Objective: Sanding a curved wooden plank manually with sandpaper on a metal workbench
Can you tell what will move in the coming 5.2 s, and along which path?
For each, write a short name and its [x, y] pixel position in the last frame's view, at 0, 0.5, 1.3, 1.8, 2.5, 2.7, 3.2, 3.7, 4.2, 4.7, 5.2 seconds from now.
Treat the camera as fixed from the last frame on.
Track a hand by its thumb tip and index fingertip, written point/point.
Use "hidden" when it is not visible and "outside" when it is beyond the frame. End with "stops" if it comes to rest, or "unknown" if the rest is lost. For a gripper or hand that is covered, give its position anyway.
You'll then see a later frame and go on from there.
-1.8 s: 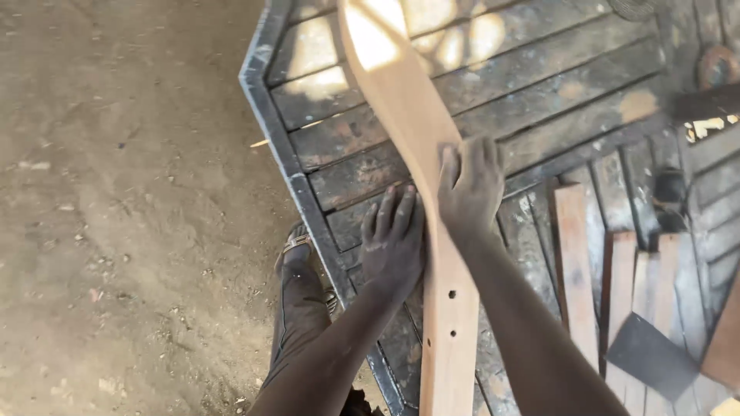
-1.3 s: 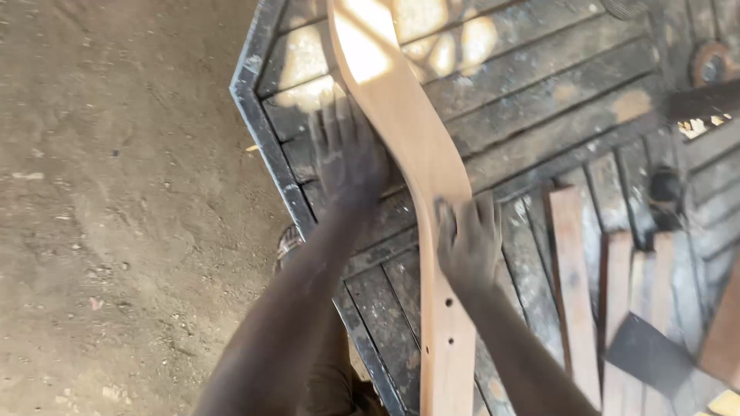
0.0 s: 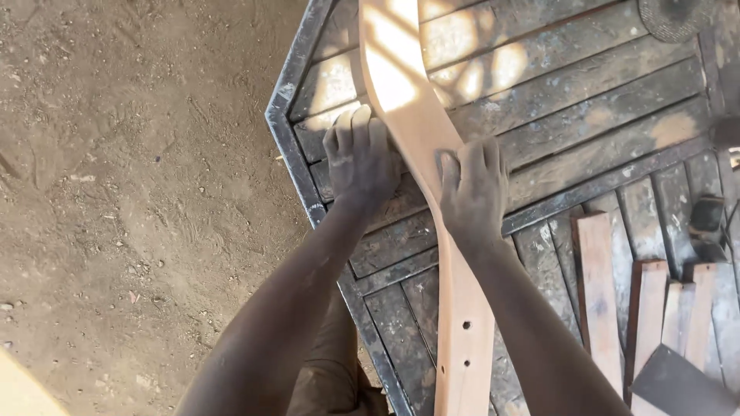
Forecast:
folded dark and teal sandpaper: [449, 159] [469, 116] [479, 242] [397, 129] [387, 77] [392, 104] [388, 85] [409, 175] [453, 185] outside [375, 5]
left hand: [384, 148]/[375, 135] [385, 149]/[377, 136] [378, 147]/[371, 133] [346, 102]/[335, 82] [343, 84]/[338, 41] [341, 83]/[336, 42] [344, 81]/[338, 43] [341, 83]/[340, 50] [346, 74]/[343, 40] [346, 61]/[346, 21] [319, 25]/outside
right hand: [443, 163]/[462, 179] [463, 116]/[477, 130] [468, 236]/[481, 245] [393, 109]/[410, 130] [388, 75]/[403, 90] [392, 91]/[406, 110] [389, 69]/[399, 70] [397, 171]/[410, 175] [441, 183]/[458, 192] outside outside

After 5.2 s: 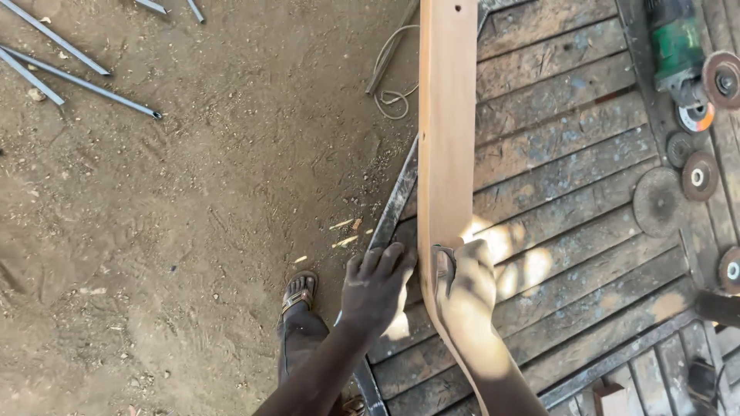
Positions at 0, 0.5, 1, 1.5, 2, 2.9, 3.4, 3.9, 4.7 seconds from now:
long curved wooden plank: [446, 214] [446, 214] [446, 214] [446, 214] [446, 214] [446, 214] [445, 144] [442, 120] [450, 102]
folded dark and teal sandpaper: [446, 259] [441, 257] [442, 239] [438, 248] [433, 258] [440, 228] [443, 195] [456, 88] [446, 47]
left hand: [398, 271]/[411, 247] [389, 211]/[377, 205] [386, 219]/[379, 221] [387, 226]/[381, 231] [387, 211]/[380, 217] [384, 202]/[380, 198] [405, 118]/[407, 112] outside outside
right hand: [436, 242]/[454, 239] [437, 245]/[451, 250] [438, 233]/[458, 223] [429, 272]/[443, 269] [426, 258]/[443, 251] [435, 219]/[448, 231] [440, 181]/[454, 191] [454, 78]/[455, 87] [443, 30]/[450, 48]

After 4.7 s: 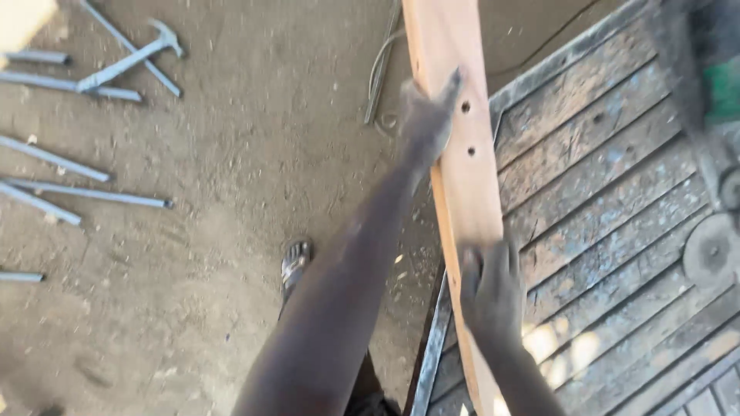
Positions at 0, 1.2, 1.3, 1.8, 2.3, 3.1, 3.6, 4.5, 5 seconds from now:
long curved wooden plank: [472, 208] [453, 197] [454, 212] [444, 214] [440, 216] [436, 250] [443, 222] [447, 213] [442, 215]
folded dark and teal sandpaper: [475, 257] [472, 254] [492, 313] [538, 351] [530, 345] [490, 171] [503, 207] [522, 247] [518, 222]
left hand: [459, 64]/[433, 83] [458, 76]/[433, 89] [463, 81]/[421, 90] [484, 268]/[446, 239] [483, 268]/[457, 244] [464, 127]/[433, 129] [463, 127]/[433, 127] [464, 134]/[441, 132] [466, 131]/[437, 132]
right hand: [469, 239]/[479, 250] [468, 244]/[484, 236] [488, 316]/[491, 316] [540, 339]/[537, 343] [519, 338]/[528, 331] [485, 173]/[502, 181] [496, 206]/[505, 211] [513, 235]/[516, 247] [512, 218]/[518, 230]

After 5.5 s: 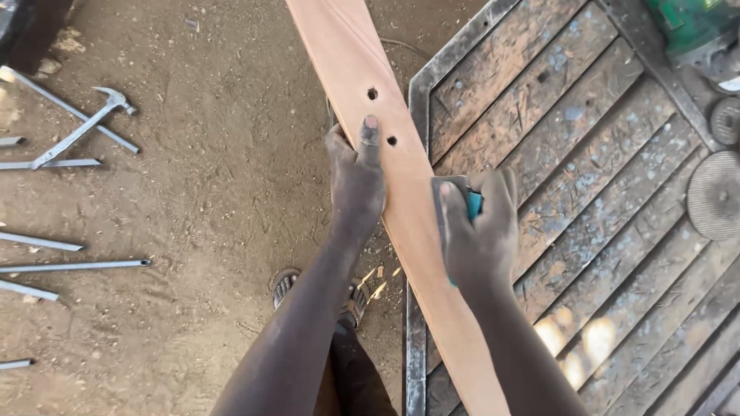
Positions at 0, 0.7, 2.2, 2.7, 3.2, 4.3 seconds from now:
long curved wooden plank: [413, 214] [418, 208] [402, 196] [410, 201] [400, 181] [365, 168]
folded dark and teal sandpaper: [459, 199] [454, 281] [422, 274] [433, 272] [413, 233] [385, 239]
left hand: [371, 115]/[354, 127] [364, 124]/[351, 128] [395, 268]/[383, 288] [354, 133]/[325, 143] [340, 54]/[335, 80] [321, 87]/[311, 114]
right hand: [447, 195]/[467, 212] [442, 263]/[451, 268] [401, 300]/[448, 231] [426, 283]/[446, 253] [402, 244]/[424, 233] [373, 234]/[394, 217]

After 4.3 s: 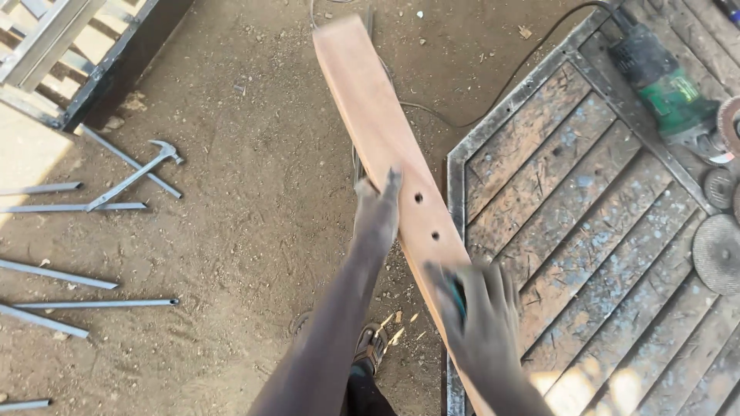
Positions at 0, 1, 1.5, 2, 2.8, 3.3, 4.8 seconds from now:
long curved wooden plank: [425, 225] [432, 256] [411, 224] [417, 255] [420, 270] [425, 264] [426, 262]
folded dark and teal sandpaper: [449, 288] [454, 326] [424, 267] [456, 266] [445, 237] [464, 282] [473, 280]
left hand: [397, 163]/[378, 179] [341, 95]/[315, 92] [343, 99]/[316, 98] [345, 99]/[319, 94] [346, 105]/[324, 97] [344, 102]/[323, 92] [350, 113]/[325, 100]
right hand: [440, 283]/[454, 269] [441, 319]/[453, 308] [420, 272]/[429, 258] [454, 277]/[465, 264] [452, 249]/[444, 233] [460, 272]/[452, 255] [466, 287]/[485, 262]

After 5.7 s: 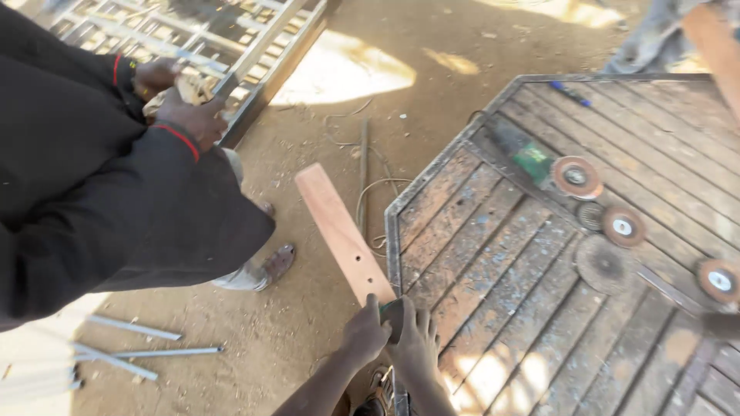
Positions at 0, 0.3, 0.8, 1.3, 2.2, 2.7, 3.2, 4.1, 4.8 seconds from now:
long curved wooden plank: [351, 252] [357, 260] [374, 292] [388, 301] [447, 296] [466, 272] [461, 262] [461, 258] [447, 215]
folded dark and teal sandpaper: [392, 317] [404, 330] [402, 319] [419, 356] [472, 334] [484, 315] [483, 283] [440, 198] [444, 232]
left hand: [386, 322]/[379, 309] [395, 334]/[391, 318] [324, 215]/[322, 205] [322, 184]/[310, 165] [397, 154]/[385, 153] [424, 141]/[413, 139] [439, 135]/[431, 143] [433, 136]/[426, 147] [428, 126]/[433, 134]
right hand: [387, 328]/[404, 297] [393, 340]/[418, 311] [394, 335]/[419, 305] [399, 362]/[438, 357] [465, 325]/[479, 329] [476, 309]/[491, 320] [478, 272]/[484, 272] [438, 198]/[440, 194] [437, 226]/[441, 227]

